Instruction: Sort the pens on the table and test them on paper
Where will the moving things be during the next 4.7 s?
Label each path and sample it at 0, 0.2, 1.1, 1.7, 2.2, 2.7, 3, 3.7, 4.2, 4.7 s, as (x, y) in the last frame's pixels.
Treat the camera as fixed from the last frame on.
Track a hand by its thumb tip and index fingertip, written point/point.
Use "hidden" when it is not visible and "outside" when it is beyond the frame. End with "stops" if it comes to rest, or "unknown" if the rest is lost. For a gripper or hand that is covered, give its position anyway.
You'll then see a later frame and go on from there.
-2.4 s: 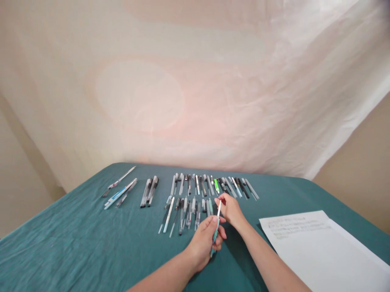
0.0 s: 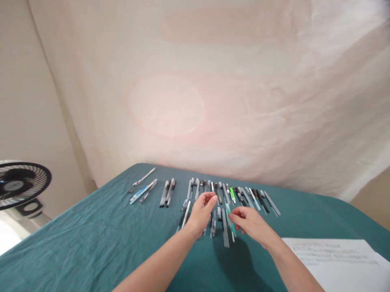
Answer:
teal pen: (232, 221) (235, 227) (233, 225) (233, 226) (240, 216) stops
clear pen with black grip: (166, 194) (165, 192) (164, 186) (164, 189) (212, 210) (240, 235) (249, 244) (246, 249) (243, 249) (248, 252)
left hand: (215, 197)/(217, 195) (188, 194)/(189, 188) (168, 194)/(164, 191) (165, 193)/(161, 190) (215, 204)/(213, 212) (248, 219)/(249, 226) (252, 223)/(255, 231) (248, 220)/(249, 232) (248, 219)/(250, 232) (249, 223)/(252, 234)
right hand: (230, 216)/(231, 221) (234, 222)/(237, 226) (232, 222)/(238, 228) (234, 219)/(239, 227) (242, 200)/(239, 206) (244, 203)/(243, 209) (247, 210)/(250, 219) (245, 214)/(249, 223) stops

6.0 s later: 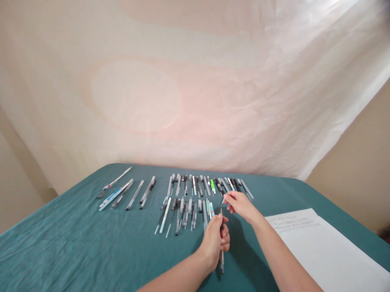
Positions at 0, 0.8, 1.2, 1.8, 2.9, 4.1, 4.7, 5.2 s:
clear pen with black grip: (222, 241) (222, 234) (220, 225) (224, 210) (225, 211) (220, 212) (222, 221) (233, 223)
black ink refill: hidden hidden hidden hidden hidden hidden (221, 199) (237, 191)
left hand: (221, 214)/(226, 221) (220, 213)/(225, 214) (224, 213)/(226, 218) (222, 214)/(226, 221) (223, 215)/(226, 222) (220, 215)/(225, 222) (221, 215)/(226, 223) (231, 224)/(236, 236)
right hand: (224, 196)/(223, 201) (221, 197)/(219, 202) (218, 199)/(220, 205) (227, 190)/(222, 193) (226, 190)/(225, 195) (217, 210)/(223, 216) (224, 193)/(219, 195) (241, 180)/(237, 180)

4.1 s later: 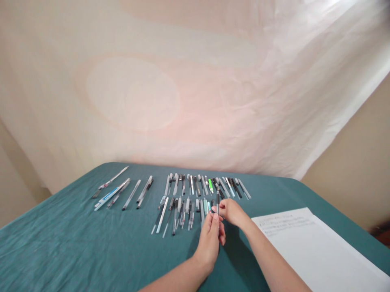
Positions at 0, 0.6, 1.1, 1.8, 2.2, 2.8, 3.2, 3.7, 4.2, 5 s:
clear pen with black grip: (218, 212) (220, 220) (230, 222) (231, 222) (229, 220) (220, 211) (225, 218) (223, 222) stops
black ink refill: hidden (219, 199) (235, 190) (224, 200) (219, 210) (219, 215) (220, 219) (220, 223) stops
left hand: (217, 214)/(223, 222) (219, 214)/(223, 223) (229, 223)/(233, 236) (229, 224)/(234, 236) (227, 222)/(232, 236) (220, 217)/(223, 223) (213, 214)/(215, 213) (195, 190)/(197, 188) (153, 189)/(152, 188) (141, 191)/(139, 192)
right hand: (215, 210)/(221, 216) (222, 193)/(217, 194) (238, 180)/(235, 179) (223, 194)/(223, 198) (217, 199)/(218, 207) (221, 193)/(221, 197) (220, 199)/(220, 205) (220, 203)/(220, 209) (222, 204)/(224, 209) (250, 227)/(249, 227)

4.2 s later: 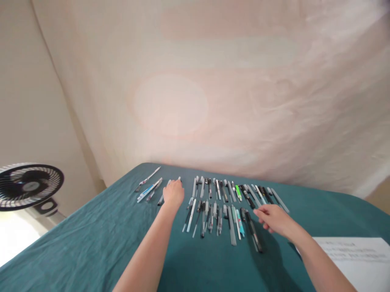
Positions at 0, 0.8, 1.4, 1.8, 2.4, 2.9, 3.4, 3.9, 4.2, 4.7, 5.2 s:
frosted translucent pen: (179, 179) (176, 185) (184, 178) (217, 174) (282, 211) (290, 229) (284, 239) (281, 241) (283, 245) (283, 247) (277, 242)
left hand: (184, 188)/(183, 187) (173, 189)/(171, 189) (177, 182)/(176, 182) (206, 179)/(207, 178) (264, 220)/(266, 222) (273, 230)/(272, 231) (266, 216)/(267, 226) (265, 217)/(263, 227) (266, 218)/(269, 228) (266, 227)/(273, 231) (262, 221)/(268, 224)
right hand: (254, 212)/(256, 218) (290, 244)/(288, 243) (322, 253)/(313, 252) (328, 252)/(316, 251) (325, 243)/(315, 243) (273, 200)/(270, 208) (261, 208)/(262, 219) (260, 211)/(264, 223) (264, 207)/(264, 218) (259, 210)/(258, 215) (262, 211)/(259, 214)

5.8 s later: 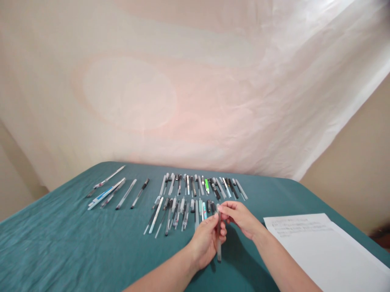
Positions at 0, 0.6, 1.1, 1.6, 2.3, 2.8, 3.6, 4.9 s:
frosted translucent pen: (219, 233) (204, 198) (202, 198) (204, 199) (203, 199) stops
left hand: (219, 214)/(225, 219) (199, 196)/(198, 195) (197, 195)/(195, 197) (197, 195)/(196, 197) (196, 195)/(196, 198) stops
right hand: (220, 207)/(221, 213) (222, 199)/(219, 213) (217, 206)/(219, 212) (221, 203)/(218, 213) (220, 204)/(218, 214) (217, 208)/(217, 215) (216, 213)/(216, 215) (220, 212)/(222, 214)

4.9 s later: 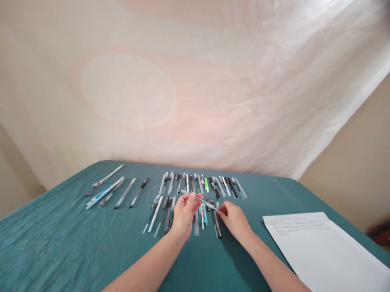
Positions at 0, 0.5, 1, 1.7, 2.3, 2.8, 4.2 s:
frosted translucent pen: (200, 200) (200, 200) (197, 199) (199, 200) (208, 206) (224, 213) (226, 224)
thin dark ink refill: hidden hidden (220, 215) (226, 217) (225, 230) stops
left hand: (194, 195)/(192, 198) (195, 195)/(192, 198) (193, 193)/(192, 196) (195, 194)/(194, 197) (206, 199)/(205, 204) (212, 205)/(211, 204) (130, 177)/(130, 173)
right hand: (220, 211)/(221, 213) (221, 204)/(221, 211) (236, 223)/(230, 224) (239, 237)/(232, 225) (221, 211)/(220, 216) (224, 212)/(225, 215) (231, 202)/(232, 214)

